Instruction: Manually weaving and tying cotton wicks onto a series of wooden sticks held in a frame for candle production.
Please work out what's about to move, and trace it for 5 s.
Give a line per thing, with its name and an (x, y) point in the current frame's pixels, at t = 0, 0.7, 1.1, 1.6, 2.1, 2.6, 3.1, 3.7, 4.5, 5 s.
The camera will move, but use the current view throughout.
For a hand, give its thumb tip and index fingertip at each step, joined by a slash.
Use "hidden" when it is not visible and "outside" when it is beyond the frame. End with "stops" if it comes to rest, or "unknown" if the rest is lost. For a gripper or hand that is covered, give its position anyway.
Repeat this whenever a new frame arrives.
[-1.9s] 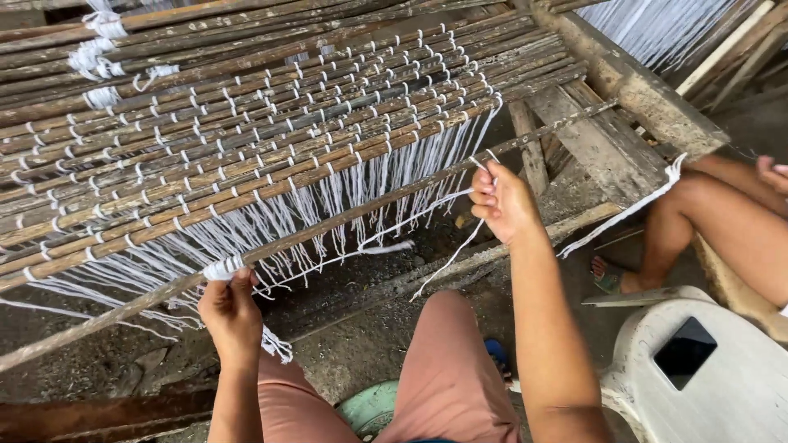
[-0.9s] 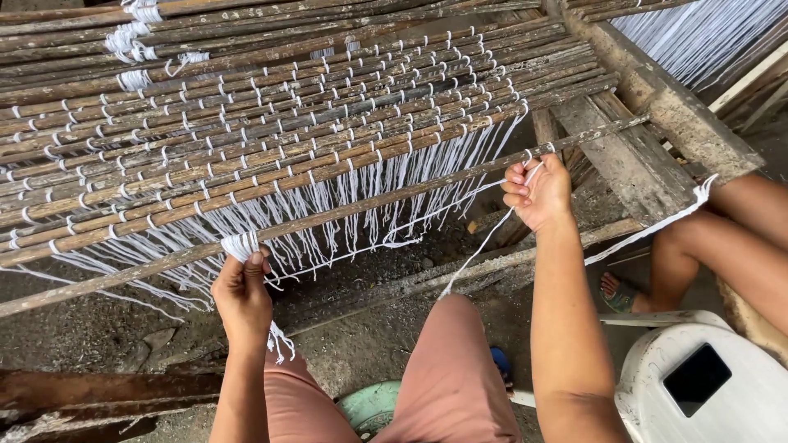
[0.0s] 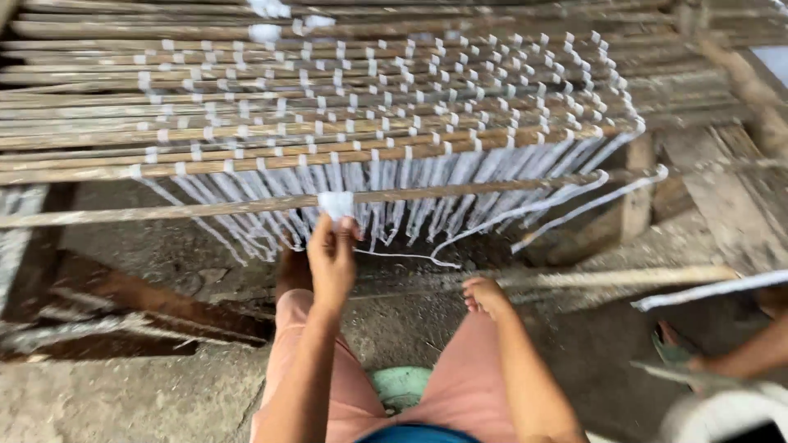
white cotton wick: (589, 207) (607, 226) (591, 210) (603, 220) stops
white cotton wick: (517, 212) (551, 241) (577, 214) (574, 217) (576, 225) stops
white cotton wick: hidden hidden hidden hidden hidden (355, 231) (402, 244) (528, 260) (529, 226) (551, 224)
white cotton wick: hidden hidden hidden hidden hidden hidden (376, 236) (508, 224) (512, 229) (529, 225)
left hand: (347, 217)/(355, 230) (340, 216)/(351, 232) (340, 216)/(351, 230) (340, 223)/(349, 236) (344, 232)/(350, 230) (342, 228)/(347, 228) (345, 228)/(345, 234) (341, 224)/(341, 229) (341, 230)/(341, 237) (336, 228)/(347, 235)
right hand: (467, 288)/(464, 286) (632, 180)/(617, 182) (570, 221)/(549, 224) (524, 274)/(527, 270) (356, 225)/(353, 208) (384, 208)/(376, 203) (401, 202)/(396, 202) (577, 188)/(556, 203) (441, 270)/(441, 288) (342, 220)/(343, 210)

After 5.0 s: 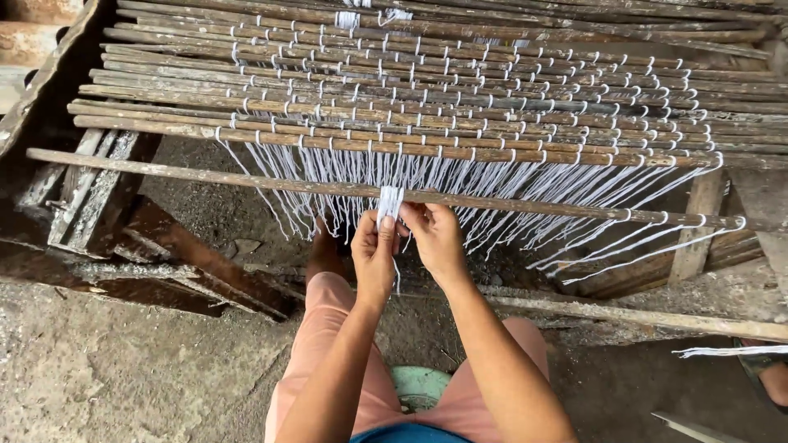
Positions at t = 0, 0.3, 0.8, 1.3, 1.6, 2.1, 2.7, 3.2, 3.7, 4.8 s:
white cotton wick: hidden (409, 216) (409, 241) (431, 248) (431, 245) (431, 238) (553, 283) (550, 243) (540, 245) (540, 245)
white cotton wick: hidden hidden hidden hidden hidden (407, 216) (560, 237) (540, 241) (512, 239) (512, 239)
right hand: (394, 211)/(397, 201) (428, 206)/(419, 205) (429, 211)/(426, 195) (428, 262)/(414, 269) (414, 286)/(404, 292) (418, 205)/(412, 206) (562, 219)/(535, 224) (503, 244)/(483, 255) (410, 263)/(397, 267) (437, 213)/(437, 213)

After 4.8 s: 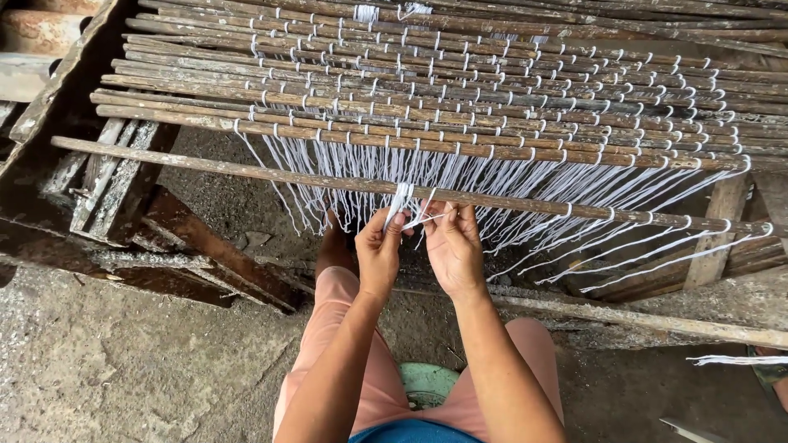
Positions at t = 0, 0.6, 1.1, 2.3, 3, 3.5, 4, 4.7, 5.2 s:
white cotton wick: (425, 217) (429, 215) (436, 219) (437, 236) (424, 228) (429, 232) (463, 237) (451, 246) (457, 241)
white cotton wick: hidden hidden hidden hidden hidden hidden (431, 227) (420, 241) (425, 236)
left hand: (402, 212)/(411, 214) (400, 213)/(411, 212) (401, 213)/(413, 223) (401, 215)/(413, 218) (400, 218)/(406, 244) (403, 219)/(414, 224) (393, 217)/(403, 224) (383, 217)/(392, 226) (369, 221)/(376, 227)
right hand: (452, 211)/(452, 212) (416, 227)/(406, 241) (408, 219)/(408, 213) (418, 238)/(412, 239) (398, 228)/(396, 234) (419, 240)/(402, 248) (455, 246)/(448, 246) (423, 280)/(416, 288) (433, 278)/(426, 286)

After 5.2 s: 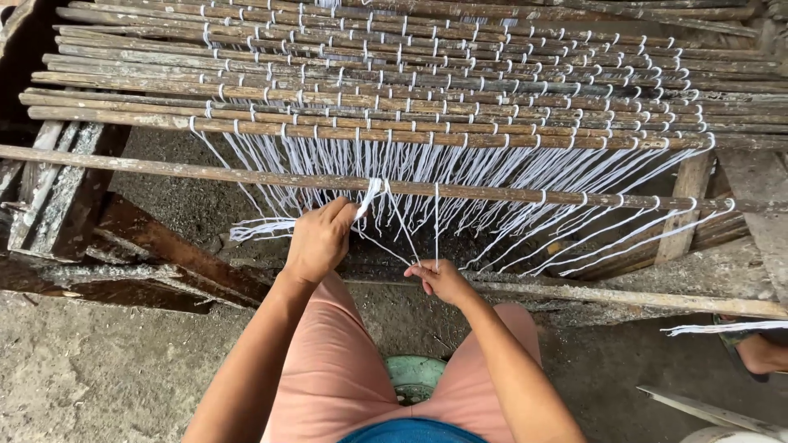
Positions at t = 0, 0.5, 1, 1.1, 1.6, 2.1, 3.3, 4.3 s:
bundle of white cotton wicks: (368, 199) (374, 202) (366, 202) (365, 202) (369, 209) (319, 199) (332, 200) (327, 198)
white cotton wick: (437, 230) (425, 225) (437, 217) (436, 218) (418, 226) (413, 243) (430, 226) (430, 226)
white cotton wick: (404, 228) (406, 221) (410, 214) (409, 216) (407, 223) (403, 237) (440, 239) (389, 228)
left hand: (345, 215)/(352, 221) (353, 219)/(356, 227) (337, 217)/(338, 230) (336, 219)/(333, 234) (359, 226)/(378, 237) (316, 200)/(334, 217) (344, 205)/(353, 222) (334, 204)/(352, 213)
right hand: (415, 269)/(408, 277) (417, 261)/(414, 274) (432, 238)/(428, 251) (428, 242)/(426, 256) (388, 236)/(387, 205) (410, 198)/(405, 195) (399, 287)/(407, 292) (365, 197)/(364, 197)

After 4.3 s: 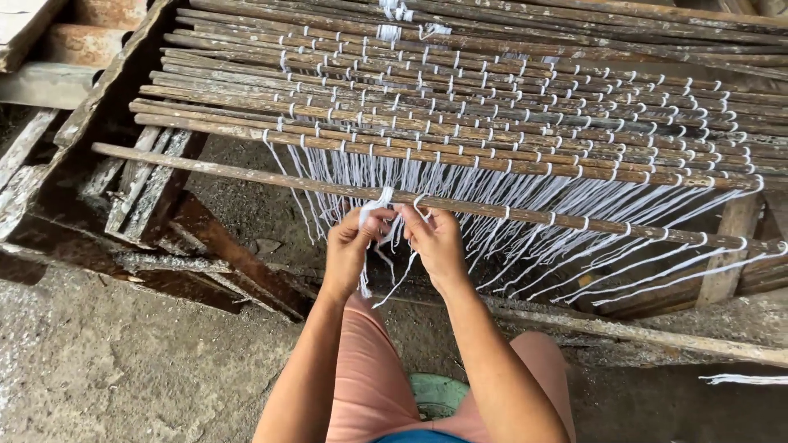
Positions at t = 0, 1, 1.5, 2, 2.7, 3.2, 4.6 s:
bundle of white cotton wicks: (373, 209) (340, 205) (343, 204) (315, 196) (317, 202) stops
white cotton wick: (406, 258) (412, 233) stops
white cotton wick: hidden (424, 239) (406, 234) (343, 219) (355, 244) (361, 250) (397, 242)
white cotton wick: hidden hidden hidden hidden (329, 213) (342, 223) (374, 237)
left hand: (379, 215)/(394, 225) (346, 210)/(363, 207) (333, 218)/(346, 214) (296, 201)/(309, 200) (312, 212)/(323, 214) (309, 206)/(320, 207) (316, 208)/(326, 215)
right hand: (406, 212)/(405, 211) (449, 221)/(407, 237) (379, 321)/(385, 328) (363, 204)/(356, 199) (347, 195)/(328, 195) (371, 200)/(350, 209) (366, 274)/(364, 293)

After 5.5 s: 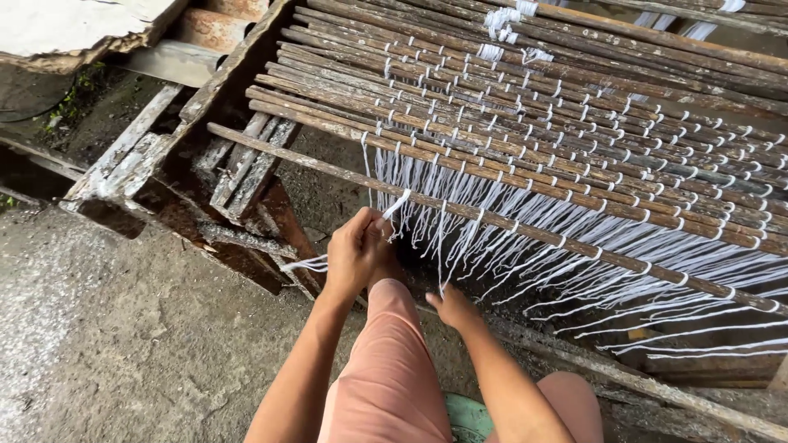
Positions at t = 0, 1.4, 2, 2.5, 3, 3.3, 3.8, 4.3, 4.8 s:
bundle of white cotton wicks: (393, 209) (388, 211) (382, 218) (362, 204) (382, 224) stops
white cotton wick: (441, 246) (433, 227) stops
left hand: (380, 224)/(385, 230) (383, 208)/(388, 215) (369, 237)/(376, 238) (343, 208)/(349, 211) (372, 248)/(371, 244) (372, 261)/(373, 258) (375, 260)/(369, 251) (369, 258)/(377, 266) (379, 264)/(382, 265)
right hand: (429, 292)/(444, 289) (404, 203)/(401, 210) (378, 234)/(379, 232) (394, 229)/(394, 232) (394, 237)/(395, 239) (373, 253)/(373, 248) (372, 254)/(371, 248) (383, 233)/(379, 235) (378, 234)/(392, 226)

